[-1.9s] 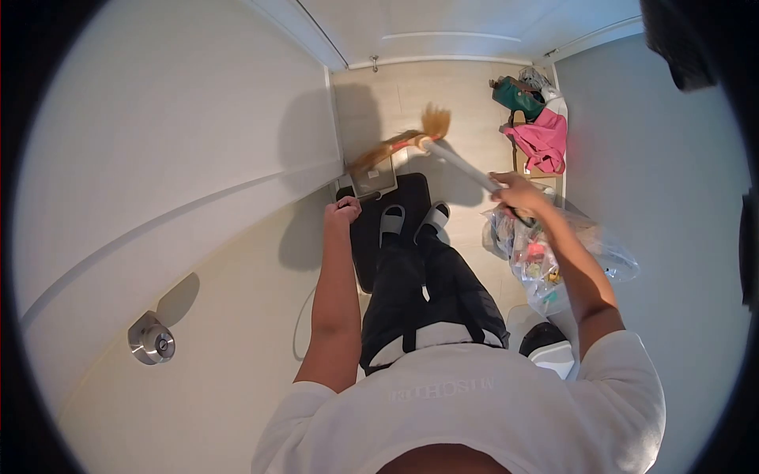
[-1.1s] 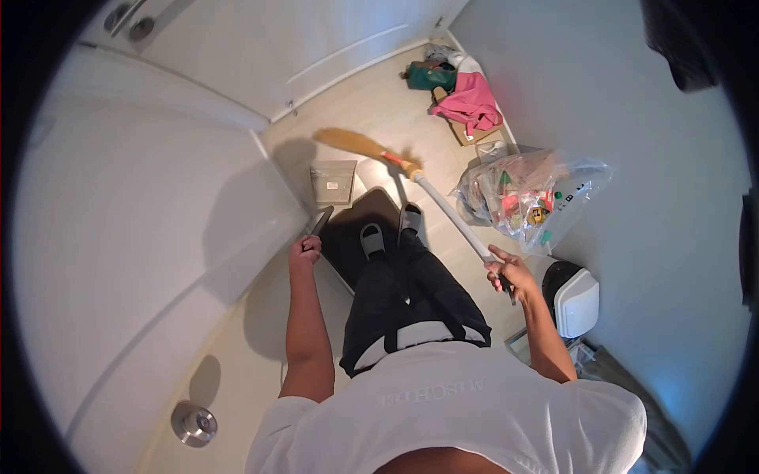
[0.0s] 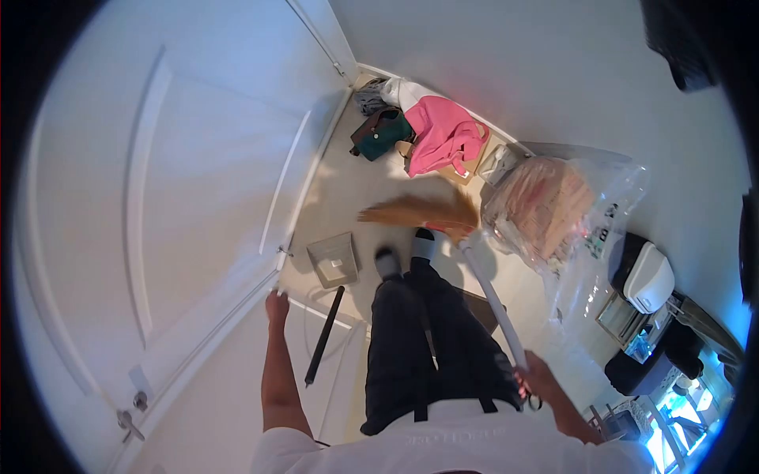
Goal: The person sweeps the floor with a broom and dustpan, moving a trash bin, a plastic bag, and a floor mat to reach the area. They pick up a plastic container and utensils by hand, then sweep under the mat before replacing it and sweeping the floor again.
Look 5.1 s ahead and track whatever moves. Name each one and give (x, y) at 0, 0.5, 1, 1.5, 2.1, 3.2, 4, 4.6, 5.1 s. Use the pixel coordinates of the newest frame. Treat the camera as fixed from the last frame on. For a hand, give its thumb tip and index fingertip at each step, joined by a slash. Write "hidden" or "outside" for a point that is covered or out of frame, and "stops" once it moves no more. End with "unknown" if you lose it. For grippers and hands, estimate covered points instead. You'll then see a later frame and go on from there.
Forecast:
straw broom with white handle: (465, 246) (461, 223) (437, 220) (459, 239) (449, 229) (451, 250) (397, 161) (400, 147) (463, 290)
green handbag with patterned strap: (381, 134) (386, 133) (356, 162) (332, 159) (349, 159) stops
toilet paper roll in clear wrap: (393, 91) (393, 91) (393, 91) (393, 91) (396, 92) (362, 173) stops
small plastic bag of dark items: (371, 96) (371, 96) (371, 96) (371, 96) (371, 96) (364, 118) (304, 144) (341, 94) (367, 81)
left hand: (287, 294)/(281, 291) (372, 143)/(362, 125) (343, 170)/(336, 167) (327, 173)/(321, 173) (398, 105)/(398, 90) (384, 114)/(376, 98) (320, 139)/(295, 130) (366, 94)/(357, 87) (410, 108)/(399, 91)
right hand: (515, 369)/(516, 355) (472, 306)/(477, 298) (465, 302)/(474, 286) (475, 330)/(482, 330) (459, 294)/(455, 302) (456, 316)/(453, 322) (421, 284)/(428, 293) (418, 233)/(421, 242) (459, 375)/(467, 383)

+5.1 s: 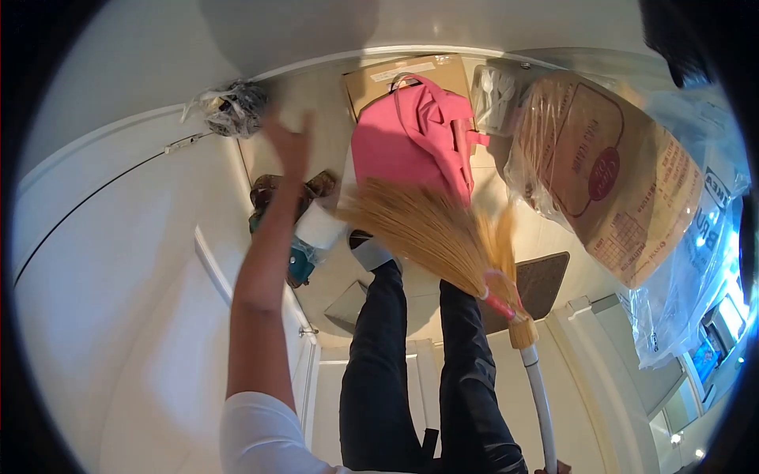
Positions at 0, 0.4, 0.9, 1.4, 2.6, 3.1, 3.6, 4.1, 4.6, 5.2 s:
straw broom with white handle: (524, 338) (540, 336) (517, 332) (528, 331) (515, 147) (510, 181) (536, 170) (514, 268) (522, 314) (521, 286)
pink and white tote bag: (410, 142) (430, 165) (376, 118) (387, 113) (232, 347) (249, 332) (256, 334) (334, 146) (335, 122) (335, 122)
flat cardboard box: (403, 81) (403, 81) (434, 88) (431, 81) (290, 256) (305, 243) (310, 249) (390, 99) (372, 79) (372, 79)
left hand: (306, 116)/(271, 105) (407, 160)/(397, 151) (368, 159)/(371, 147) (388, 137)/(391, 131) (255, 398)/(243, 372) (269, 381)/(259, 363) (273, 383)/(265, 359) (342, 186)/(338, 174) (396, 173)/(403, 179) (470, 117)/(467, 117)
right hand: (538, 470)/(547, 473) (541, 453)/(535, 457) (533, 446)/(530, 449) (536, 444)/(535, 449) (552, 321)/(564, 284) (571, 361)/(584, 322) (594, 344)/(596, 300) (546, 395)/(556, 369) (570, 419)/(574, 411) (583, 395)/(589, 376)

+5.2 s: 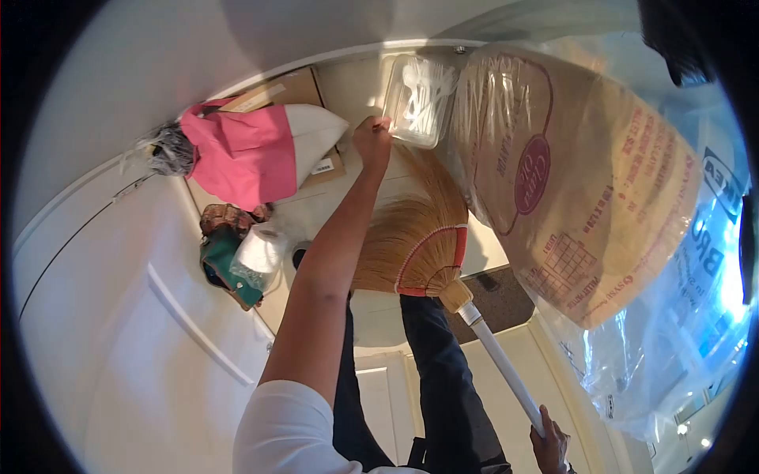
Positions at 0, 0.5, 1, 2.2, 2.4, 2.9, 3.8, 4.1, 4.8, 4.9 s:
straw broom with white handle: (465, 308) (457, 297) (456, 299) (451, 298) (451, 300) (463, 305) (426, 228) stops
clear plastic container of white utensils: (419, 100) (407, 92) (369, 94) stops
clear plastic container lid: (419, 100) (407, 92) (369, 98) (369, 98) (369, 98) (369, 98) (369, 112) (374, 149) (356, 168) (361, 164)
white plastic fork: hidden hidden (440, 109) (410, 90) (400, 101) (400, 101) hidden hidden (402, 64) (376, 74)
left hand: (386, 122)/(384, 123) (378, 115)/(378, 114) (440, 120)/(409, 80) (440, 82)/(434, 64) (435, 121)/(435, 102) (379, 162)/(374, 160) (374, 147)/(376, 143) (378, 186)/(381, 181) (361, 206)/(363, 204) (361, 202)/(364, 200)
right hand: (537, 433)/(545, 412) (524, 431)/(534, 409) (508, 425)/(521, 404) (494, 421)/(505, 403) (492, 423)/(503, 407) (534, 432)/(546, 410) (436, 237)/(442, 237) (398, 123)/(398, 119) (396, 71)/(406, 73) (374, 79)/(384, 79)

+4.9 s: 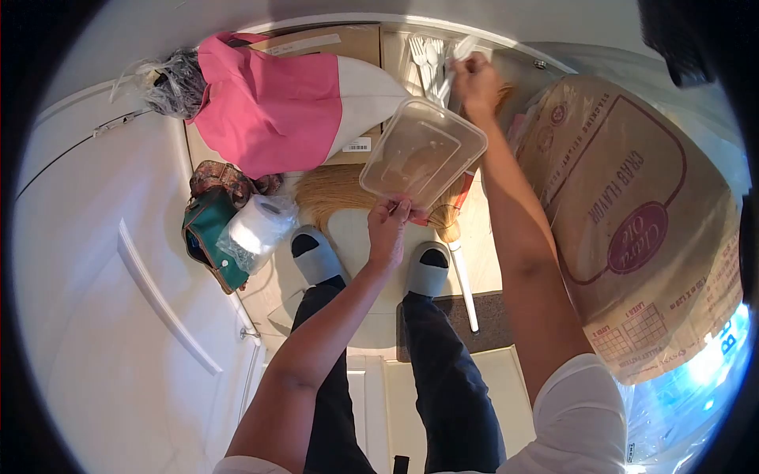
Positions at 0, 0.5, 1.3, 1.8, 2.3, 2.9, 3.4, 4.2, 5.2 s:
straw broom with white handle: (453, 241) (453, 241) (453, 241) (453, 241) (476, 287) (462, 401) (484, 351) (495, 342) (493, 335)
toilet paper roll in clear wrap: (260, 226) (260, 226) (260, 226) (260, 226) (260, 226) (260, 226) (259, 226) (321, 74) (263, 39)
clear plastic container of white utensils: (431, 68) (431, 68) (434, 94) (279, 58) (267, 63) stops
clear plastic container lid: (423, 155) (467, 90) (443, 103) (279, 58) (267, 63) stops
white plastic fork: (459, 57) (447, 85) hidden hidden hidden hidden hidden hidden hidden
left hand: (407, 201)/(411, 199) (462, 130)/(452, 129) (436, 133)/(418, 110) (299, 79)/(294, 74) (275, 110)/(259, 111) (257, 344)/(230, 336) (269, 249)/(239, 217) (289, 83)/(259, 89) (197, 256)/(195, 257)
right hand: (453, 62)/(462, 66) (475, 88)/(471, 84) (466, 88)/(472, 82) (460, 232)/(487, 218) (486, 336)/(496, 320) (510, 459)/(516, 433) (530, 446)/(539, 422) (538, 443)/(549, 412) (550, 435)/(559, 404)

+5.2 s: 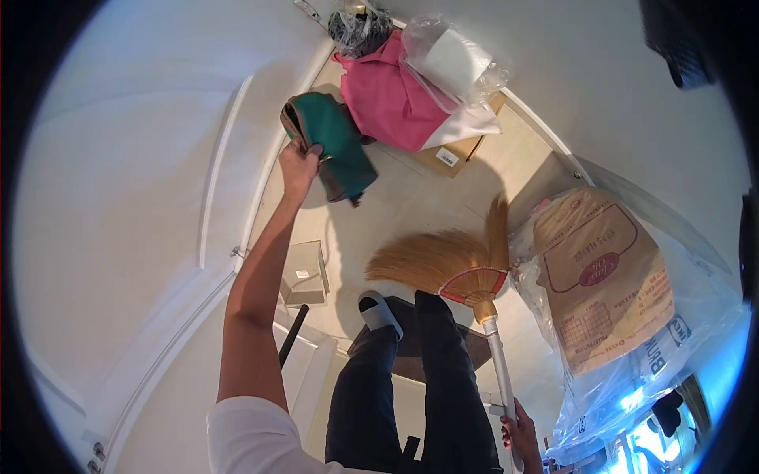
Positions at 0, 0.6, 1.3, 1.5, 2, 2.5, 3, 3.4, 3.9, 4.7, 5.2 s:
straw broom with white handle: (487, 320) (490, 322) (247, 439) outside outside outside outside outside outside outside (402, 466)
gray dustpan with black handle: (304, 273) (304, 273) (304, 273) (290, 293) (314, 294) (318, 294) (305, 308) (309, 307) (314, 307) (331, 273) (331, 273)
green handbag with patterned strap: (332, 145) (393, 81) (373, 88) stops
left hand: (317, 147)/(313, 147) (405, 91)/(385, 90) (286, 410)/(300, 406) (246, 413)/(259, 407) (254, 420)/(261, 418) (252, 423)/(259, 422) (252, 426)/(256, 426) (253, 427)/(258, 426) (273, 439)/(278, 437) (320, 431)/(334, 413) (476, 385)/(475, 384)
right hand: (504, 422)/(513, 400) (503, 433)/(512, 409) (361, 459)/(366, 431) outside/(392, 463) (392, 464)/(401, 447) outside outside outside/(418, 469) outside outside outside

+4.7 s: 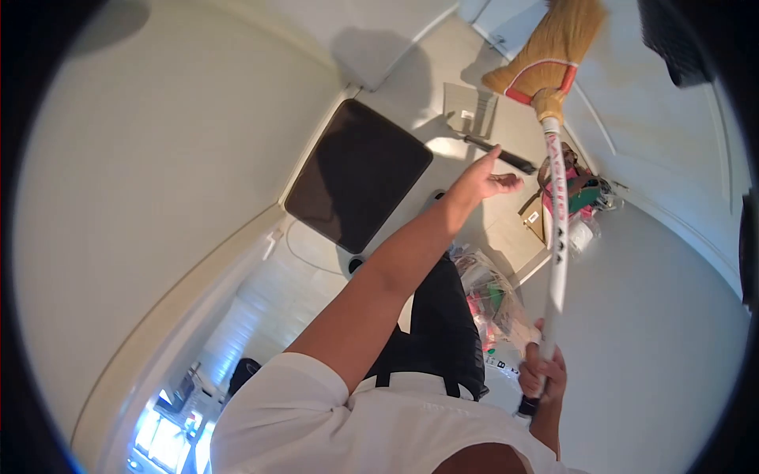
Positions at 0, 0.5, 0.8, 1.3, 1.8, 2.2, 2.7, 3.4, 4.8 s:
straw broom with white handle: (550, 121) (343, 212) (386, 215) (439, 225) (489, 296) (414, 320) (331, 373) (323, 361) (363, 306)
dark brown floor mat: (357, 174) (357, 174) (344, 180) (358, 190) (369, 212) (327, 264) (225, 384) (238, 426) (253, 444)
left hand: (495, 149)/(496, 161) (338, 244)/(338, 244) (333, 236)/(331, 237) (345, 244)/(342, 238) (336, 347)/(342, 319) (304, 355)/(302, 343) (232, 448)/(219, 440) (213, 460)/(205, 460) outside
right hand: (543, 360)/(539, 324) (387, 364)/(390, 355) (407, 338)/(413, 330) (439, 395)/(446, 387) (463, 436)/(469, 427) (449, 429)/(451, 416) (387, 394)/(385, 392) (377, 398)/(379, 395) (399, 326)/(400, 328)

